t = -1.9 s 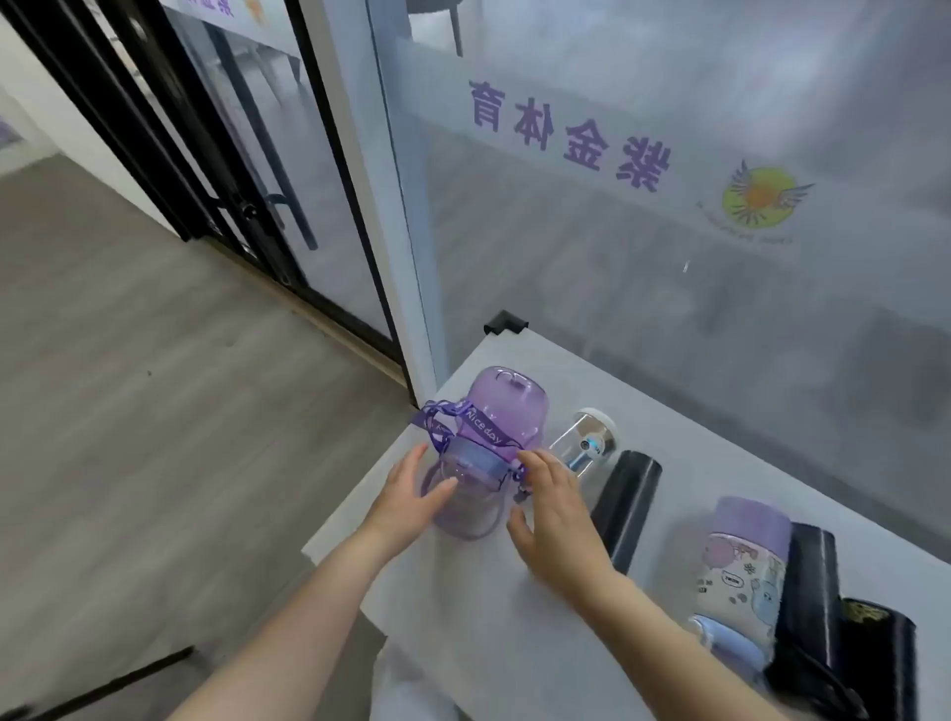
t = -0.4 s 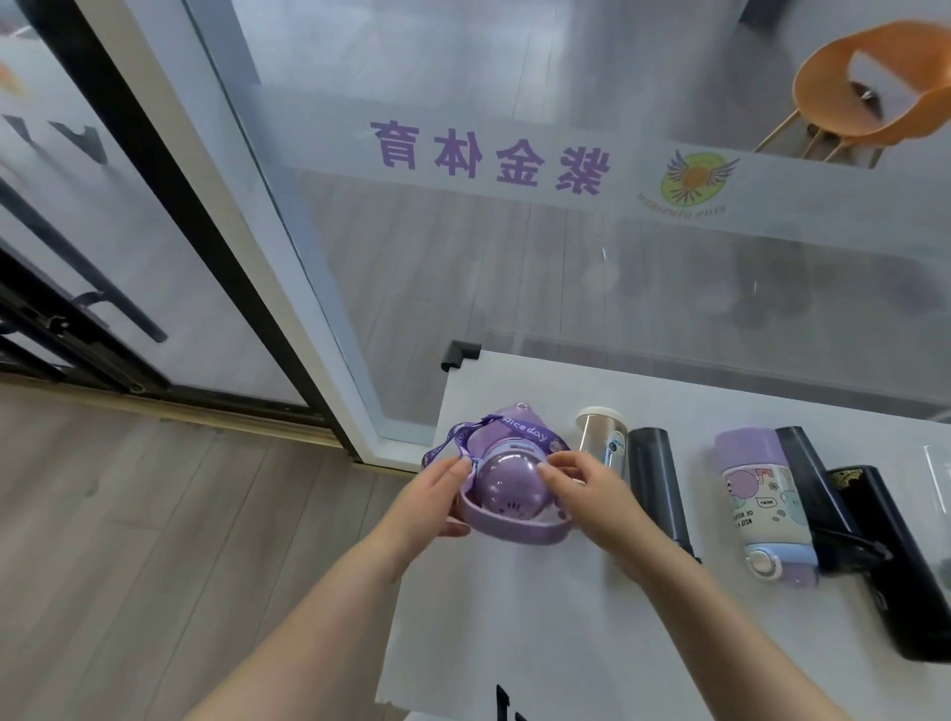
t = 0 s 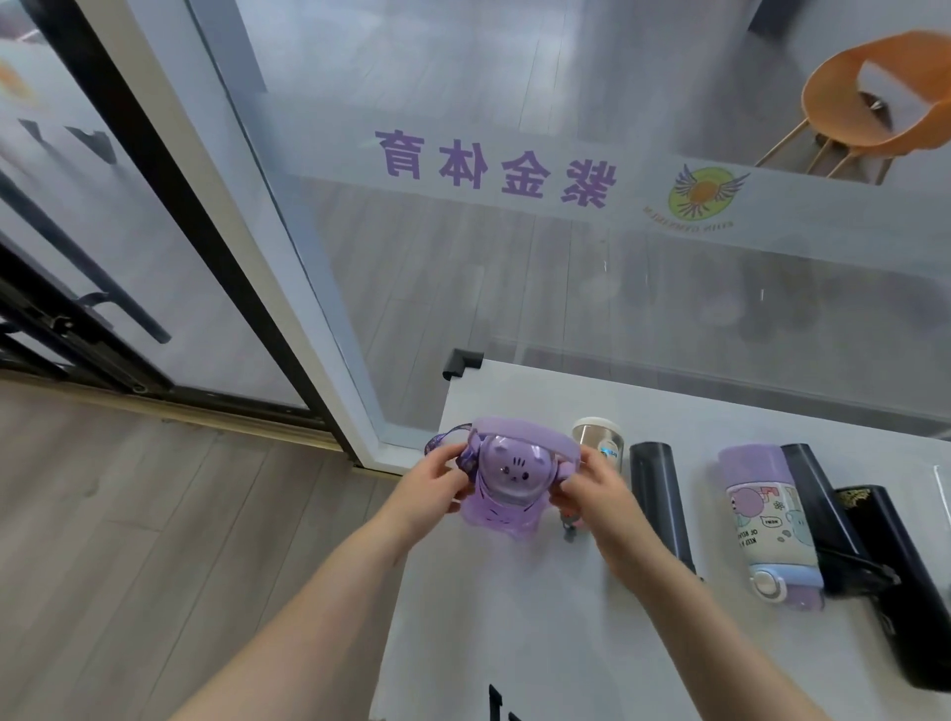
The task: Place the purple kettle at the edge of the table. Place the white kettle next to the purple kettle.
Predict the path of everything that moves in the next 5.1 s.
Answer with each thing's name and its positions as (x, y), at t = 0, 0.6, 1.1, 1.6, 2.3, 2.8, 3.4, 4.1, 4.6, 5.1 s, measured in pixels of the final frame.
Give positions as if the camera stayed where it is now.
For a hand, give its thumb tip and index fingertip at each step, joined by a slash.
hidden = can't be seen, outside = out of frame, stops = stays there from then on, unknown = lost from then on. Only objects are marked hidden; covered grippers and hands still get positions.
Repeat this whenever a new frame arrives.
purple kettle with strap: (513, 476) (511, 422) (515, 357) stops
clear kettle with white lid: (597, 442) (597, 442) (597, 442) (597, 442) (597, 442) (539, 452) (571, 448) (600, 391) (604, 370) (598, 375)
left hand: (461, 479)/(481, 452) (453, 511)/(440, 461) (461, 540)/(445, 465) (461, 542)/(445, 467) (459, 519)/(447, 473) stops
right hand: (559, 483)/(548, 459) (497, 432)/(541, 401) (503, 359)/(544, 340) (510, 355)/(558, 329) (614, 518)/(563, 456) (570, 488)/(528, 446) (555, 478)/(589, 428) (574, 410)/(615, 382) (572, 383)/(617, 369) (646, 448)/(642, 411)

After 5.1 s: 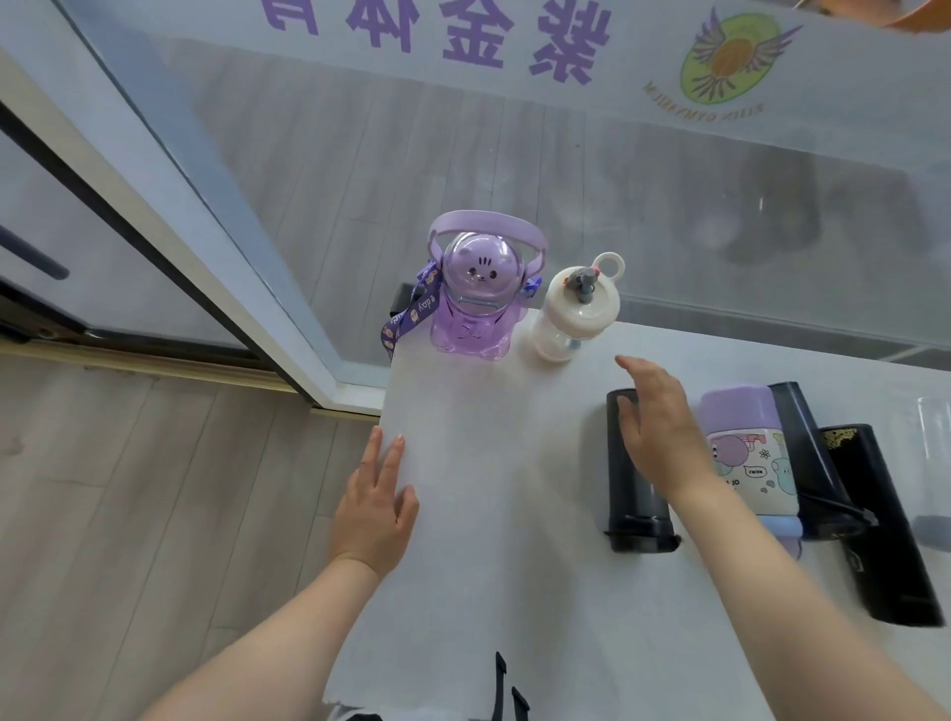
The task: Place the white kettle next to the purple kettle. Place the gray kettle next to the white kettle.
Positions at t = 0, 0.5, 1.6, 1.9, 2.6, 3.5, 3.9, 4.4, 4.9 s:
gray bottle with black lid: (635, 473) (635, 473) (683, 537) (712, 542) (738, 474) (685, 359) (667, 306) (663, 297) (657, 302)
left hand: (409, 488)/(400, 439) (406, 490)/(398, 441) (630, 580)/(654, 491) (705, 593)/(702, 499) (756, 516)/(701, 453) (544, 511)/(524, 465) (538, 512)/(523, 463) (538, 513)/(523, 463) (548, 510)/(523, 463)
right hand: (626, 400)/(624, 358) (701, 523)/(617, 461) (666, 557)/(652, 469) (695, 560)/(675, 461) (684, 502)/(706, 456) (655, 392)/(676, 347) (638, 343)/(660, 305) (636, 336)/(657, 292) (734, 417)/(742, 364)

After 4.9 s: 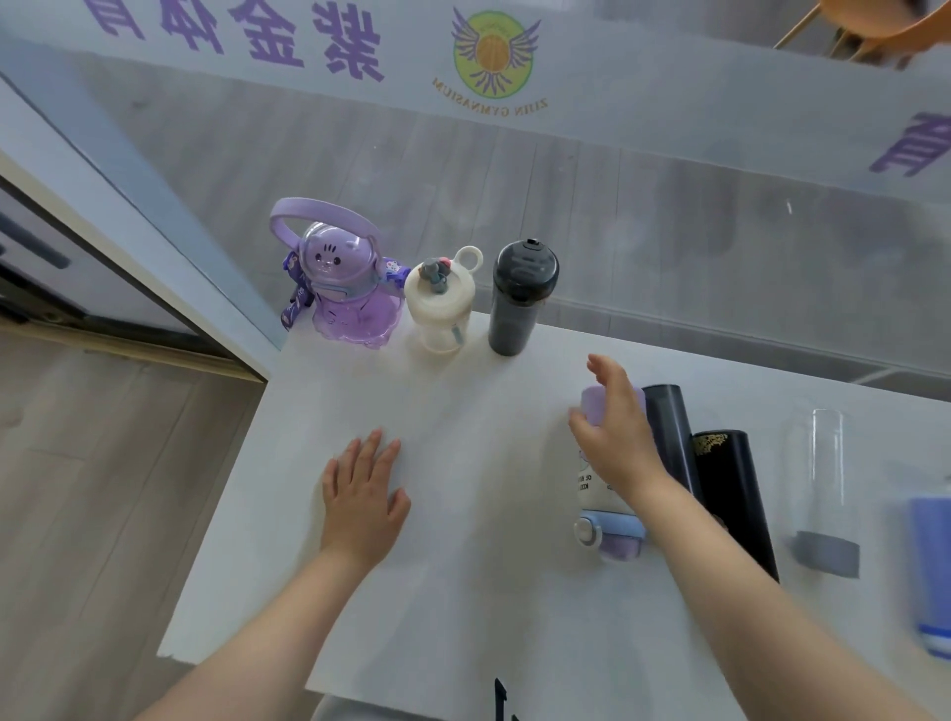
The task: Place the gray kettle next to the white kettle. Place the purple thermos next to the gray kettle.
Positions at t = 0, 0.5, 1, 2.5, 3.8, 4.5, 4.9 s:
purple cartoon thermos: (609, 483) (609, 483) (625, 478) (609, 480) (602, 353) (595, 310) (591, 311)
left hand: (399, 492)/(392, 448) (532, 521)/(529, 476) (602, 554)/(580, 501) (560, 529)/(570, 503) (457, 504)/(453, 459) stops
right hand: (577, 411)/(591, 359) (638, 535)/(665, 488) (609, 560)/(647, 503) (601, 506)/(607, 446) (567, 383)/(614, 347) (568, 361)/(609, 321) (633, 479)/(671, 426)

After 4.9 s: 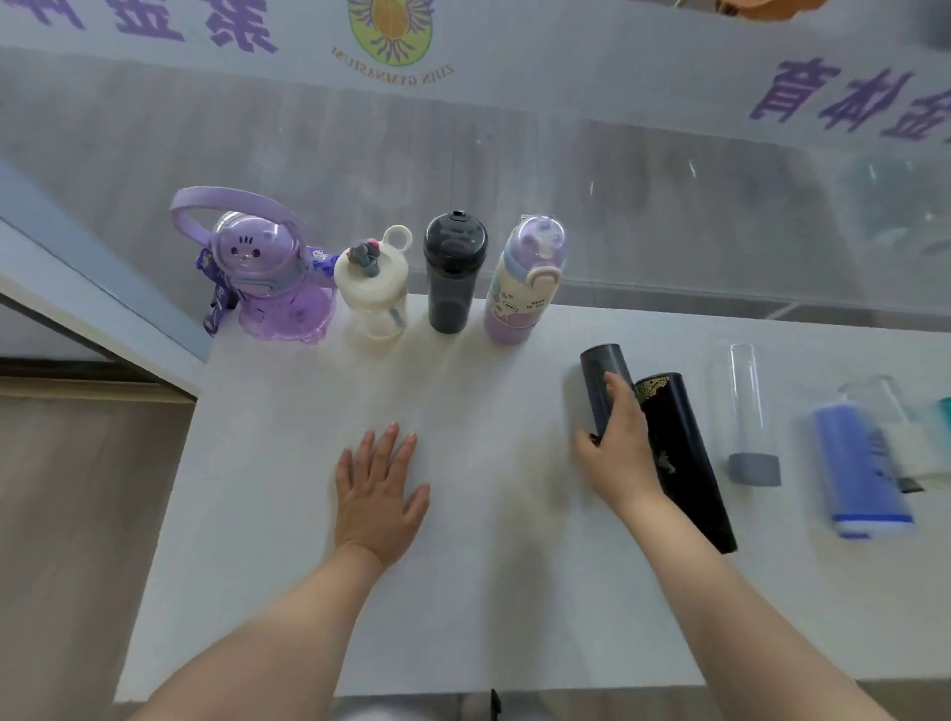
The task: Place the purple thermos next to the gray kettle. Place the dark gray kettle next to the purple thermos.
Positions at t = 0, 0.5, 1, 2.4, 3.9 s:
dark gray bottle with wrist strap: (608, 389) (608, 389) (628, 418) (595, 433) (639, 420)
left hand: (421, 490)/(409, 445) (413, 491)/(408, 449) (473, 510)/(449, 469) stops
right hand: (583, 431)/(611, 376) (644, 520)/(672, 468) (648, 471)/(647, 423) (623, 443)/(572, 421) (603, 458)/(607, 425)

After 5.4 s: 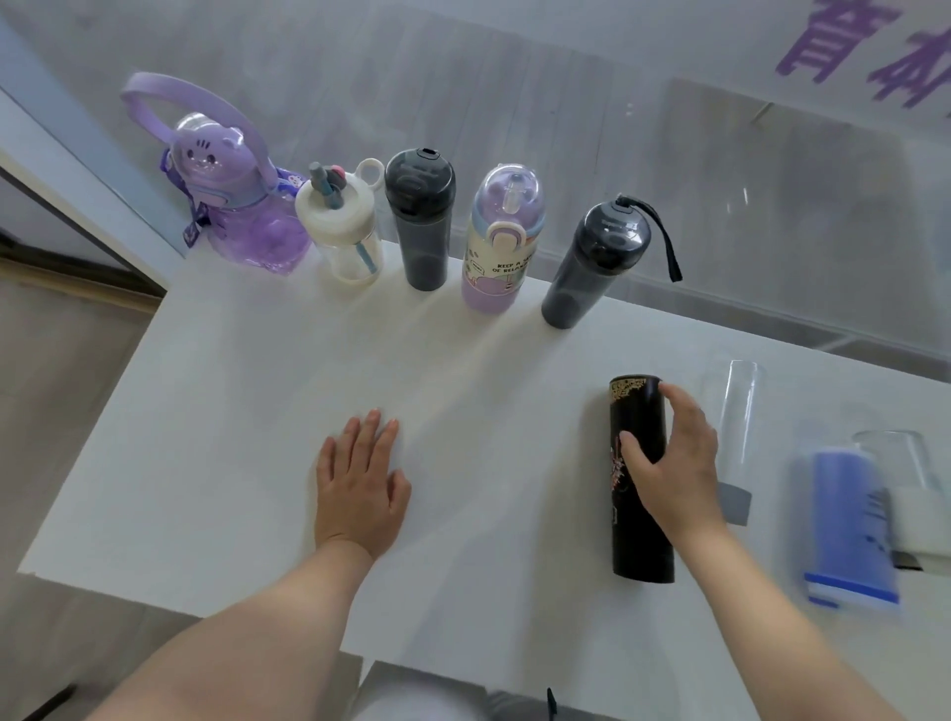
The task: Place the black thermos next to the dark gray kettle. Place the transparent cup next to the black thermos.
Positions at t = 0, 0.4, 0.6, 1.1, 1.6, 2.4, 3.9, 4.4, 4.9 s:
black thermos with gold trim: (639, 479) (635, 484) (641, 490) (730, 538) (849, 540) (791, 428) (702, 274) stops
transparent cup with gray lid: (736, 439) (736, 439) (736, 439) (736, 439) (736, 439) (736, 439) (736, 439) (721, 445) (798, 463)
left hand: (393, 475)/(390, 429) (397, 480)/(389, 431) (402, 477)/(390, 426) (626, 511)/(653, 441) (710, 512)/(706, 445) (574, 488)/(536, 425) (533, 482)/(529, 435) stops
right hand: (629, 434)/(663, 386) (602, 523)/(662, 476) (604, 527)/(656, 483) (689, 541)/(701, 489) (832, 475)/(796, 472) (713, 439)/(770, 372) (787, 471)/(726, 418) (731, 488)/(705, 430) (754, 482)/(771, 437)

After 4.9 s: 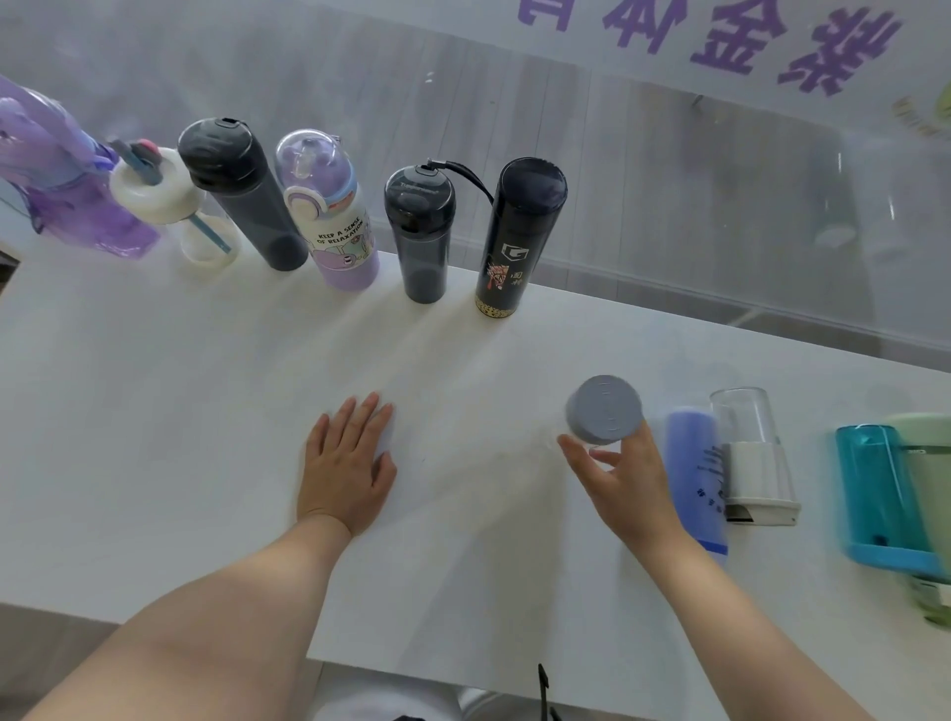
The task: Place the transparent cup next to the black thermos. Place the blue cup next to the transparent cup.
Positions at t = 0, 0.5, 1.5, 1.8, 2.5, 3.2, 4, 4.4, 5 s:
transparent cup with gray lid: (600, 416) (596, 375) (597, 266) stops
periwinkle blue cup: (695, 480) (695, 480) (695, 480) (695, 480) (695, 480) (675, 493) (655, 497) (684, 485) (670, 403)
left hand: (382, 455)/(385, 410) (382, 455)/(385, 410) (380, 453)/(385, 409) (379, 454)/(384, 410) (405, 473)/(400, 424) (484, 519)/(475, 469) stops
right hand: (562, 438)/(592, 395) (555, 397)/(594, 365) (553, 310)/(598, 288) (564, 360)/(608, 323) (675, 528)/(715, 488) (723, 546)/(690, 480) (670, 523)/(665, 457) (655, 531)/(677, 467) (638, 443)/(662, 411)

